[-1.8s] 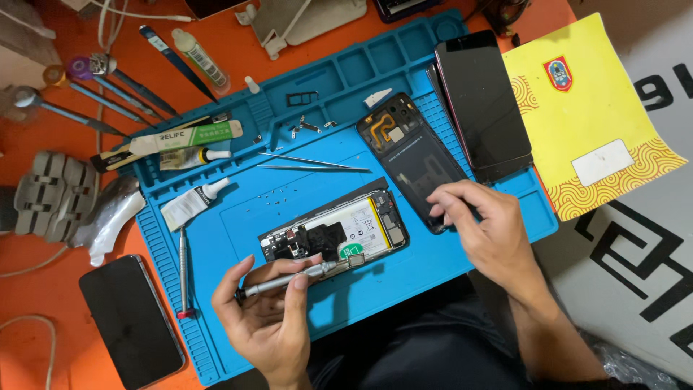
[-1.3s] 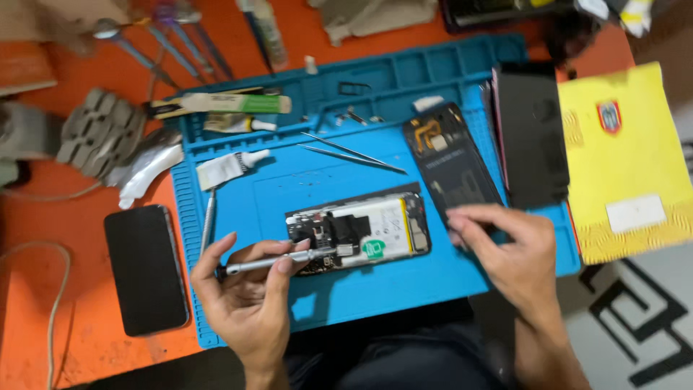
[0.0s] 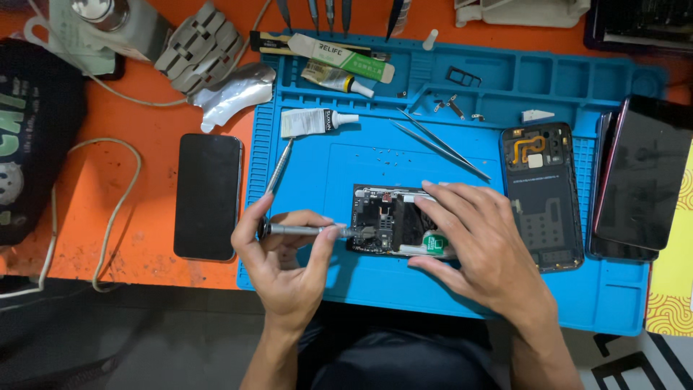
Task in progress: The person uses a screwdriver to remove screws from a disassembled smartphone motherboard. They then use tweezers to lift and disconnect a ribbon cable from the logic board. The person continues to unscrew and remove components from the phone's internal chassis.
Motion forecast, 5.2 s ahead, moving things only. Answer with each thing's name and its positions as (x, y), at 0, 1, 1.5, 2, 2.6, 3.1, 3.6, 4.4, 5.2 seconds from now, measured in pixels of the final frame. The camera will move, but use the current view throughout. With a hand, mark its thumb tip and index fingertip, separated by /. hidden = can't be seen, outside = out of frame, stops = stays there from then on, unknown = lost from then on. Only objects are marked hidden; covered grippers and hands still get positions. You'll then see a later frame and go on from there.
silver precision screwdriver with black cap: (316, 231) (292, 209) (287, 213) (288, 214) (275, 218) (270, 221) (320, 258) (322, 225) (302, 205)
opened smartphone with exposed battery: (420, 224) (421, 227) (420, 227) (421, 228) (423, 229) (456, 216) (424, 226) (416, 230) (419, 229)
black motherboard cover with graphite flap: (388, 222) (388, 224) (387, 224) (388, 225) (391, 226) (429, 197) (394, 218) (382, 225) (385, 223)
left hand: (334, 230)/(274, 198) (317, 208)/(251, 181) (306, 209)/(233, 181) (306, 206)/(237, 177) (288, 209)/(210, 189) (279, 209)/(203, 191) (334, 232)/(310, 191) (334, 200)/(293, 152) (306, 216)/(297, 219)
right hand: (406, 266)/(417, 197) (407, 264)/(433, 214) (407, 264)/(438, 222) (408, 262)/(443, 223) (407, 263)/(445, 222) (445, 253)/(477, 195) (413, 261)/(445, 217) (404, 266)/(424, 216) (518, 220)/(541, 199)

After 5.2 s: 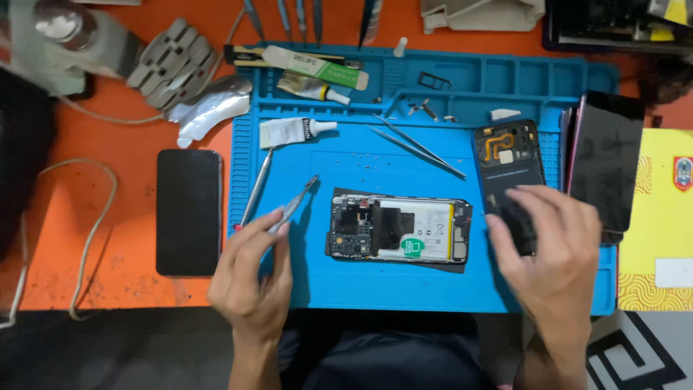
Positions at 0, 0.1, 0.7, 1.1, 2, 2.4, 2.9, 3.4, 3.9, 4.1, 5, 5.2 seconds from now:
silver precision screwdriver with black cap: (284, 216) (295, 211) (302, 209) (301, 208) (301, 208) (301, 208) (295, 216) (298, 217) (346, 226) (310, 196) (267, 170) (267, 184)
black phone back cover with orange flex cable: (511, 182) (516, 187) (516, 192) (479, 192) (426, 198) (481, 197) (512, 213) (507, 219) (509, 214) stops
left hand: (289, 225)/(281, 230) (293, 226)/(285, 220) (293, 222)/(292, 213) (322, 223)/(312, 205) (382, 225)/(386, 222) (344, 220)/(342, 206) (297, 228)/(280, 228) (288, 232)/(287, 221) (352, 233)/(310, 193) (332, 205)/(278, 175) (284, 177)/(234, 157) (280, 185)/(228, 170)
right hand: (493, 215)/(512, 194) (516, 214)/(537, 195) (579, 193)/(575, 172) (551, 180)/(536, 160) (455, 174)/(450, 156) (519, 173)/(514, 155) (557, 211)/(560, 189) (543, 215)/(556, 197) (402, 228)/(403, 220) (389, 220)/(396, 189) (364, 253)/(360, 201) (359, 257)/(356, 203)

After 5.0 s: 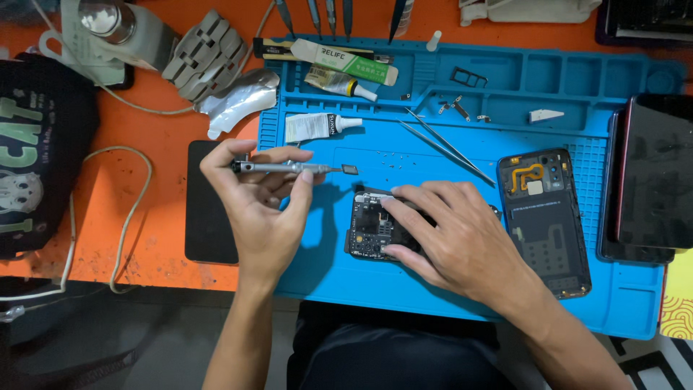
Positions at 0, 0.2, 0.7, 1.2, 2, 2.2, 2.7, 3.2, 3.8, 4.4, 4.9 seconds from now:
silver precision screwdriver with black cap: (292, 168) (291, 183) (299, 197) (306, 197) (303, 189) (299, 185) (301, 186) (303, 188) (308, 195) hidden hidden
left hand: (309, 173)/(261, 153) (305, 181)/(254, 166) (320, 197)/(273, 184) (325, 198)/(283, 187) (321, 189)/(270, 172) (315, 180)/(266, 164) (317, 182)/(272, 164) (323, 187)/(274, 171) (326, 191)/(281, 183) (360, 205)/(381, 188) (348, 198)/(379, 185)
right hand: (385, 252)/(385, 200) (380, 256)/(380, 202) (378, 259)/(374, 207) (377, 257)/(375, 208) (379, 257)/(375, 209) (378, 257)/(375, 208) (378, 258)/(374, 209) (378, 256)/(374, 209) (379, 258)/(375, 209) (377, 254)/(376, 211) (379, 255)/(372, 207)

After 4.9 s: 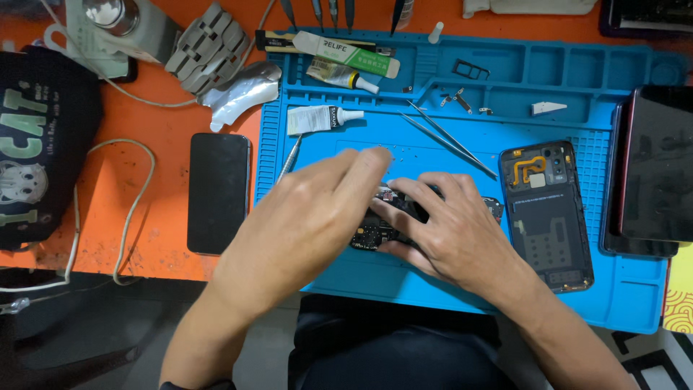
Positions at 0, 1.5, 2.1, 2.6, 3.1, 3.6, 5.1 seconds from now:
silver precision screwdriver with black cap: hidden (337, 173) (329, 151) (313, 151) (288, 212) (284, 210) (323, 213)
left hand: (348, 186)/(378, 171) (345, 178)/(353, 189) (348, 156)/(322, 131) (334, 155)/(293, 136) (298, 209)/(251, 205) (292, 209)/(245, 203) (344, 214)/(297, 192)
right hand: (379, 246)/(372, 197) (378, 245)/(372, 199) (379, 249)/(373, 201) (380, 249)/(372, 200) (378, 247)/(370, 199) (376, 250)/(375, 194) (391, 230)/(385, 217)

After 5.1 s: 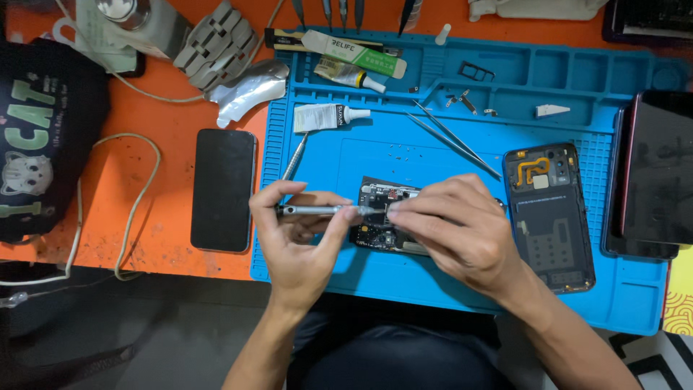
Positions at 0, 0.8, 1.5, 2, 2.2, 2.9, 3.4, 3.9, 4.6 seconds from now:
silver precision screwdriver with black cap: (331, 210) (356, 204) (318, 188) (315, 188) (320, 188) (366, 152) hidden hidden (315, 164)
left hand: (352, 212)/(306, 189) (361, 212)/(319, 191) (325, 193)/(286, 181) (323, 194)/(289, 180) (327, 193)/(295, 179) (372, 169)/(382, 166) (376, 173)/(361, 174) (389, 167)/(350, 177) (346, 153)/(303, 138)
right hand: (398, 228)/(392, 215) (429, 208)/(426, 192) (426, 206)/(423, 191) (426, 205)/(424, 192) (426, 205)/(424, 192) (427, 204)/(426, 195) (425, 201)/(425, 194) (424, 202)/(424, 194) (420, 203)/(420, 192)

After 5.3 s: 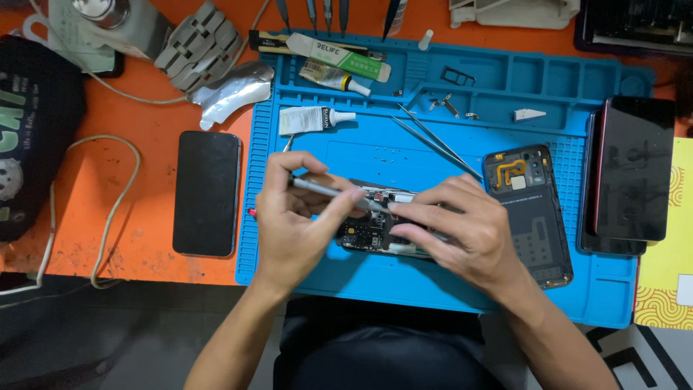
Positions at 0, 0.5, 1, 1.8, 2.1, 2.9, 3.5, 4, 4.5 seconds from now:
silver precision screwdriver with black cap: (341, 196) (317, 185) (317, 192) stops
opened smartphone with exposed battery: (407, 223) (410, 223) (411, 225) (407, 226) (408, 228) (409, 248) stops
black motherboard cover with graphite flap: (374, 222) (378, 219) (369, 202) (275, 176) stops
left hand: (359, 192)/(324, 175) (310, 198)/(306, 197) (361, 210)/(360, 201) (268, 193)/(257, 172) (291, 219)/(276, 196) (391, 254)/(374, 190) (389, 250)/(380, 202) stops
right hand: (393, 231)/(396, 206) (416, 203)/(416, 184) (425, 198)/(423, 182) (405, 264)/(411, 196) (409, 262)/(407, 189) (423, 275)/(437, 211) (420, 284)/(425, 230) (427, 288)/(424, 229) (426, 275)/(425, 230)

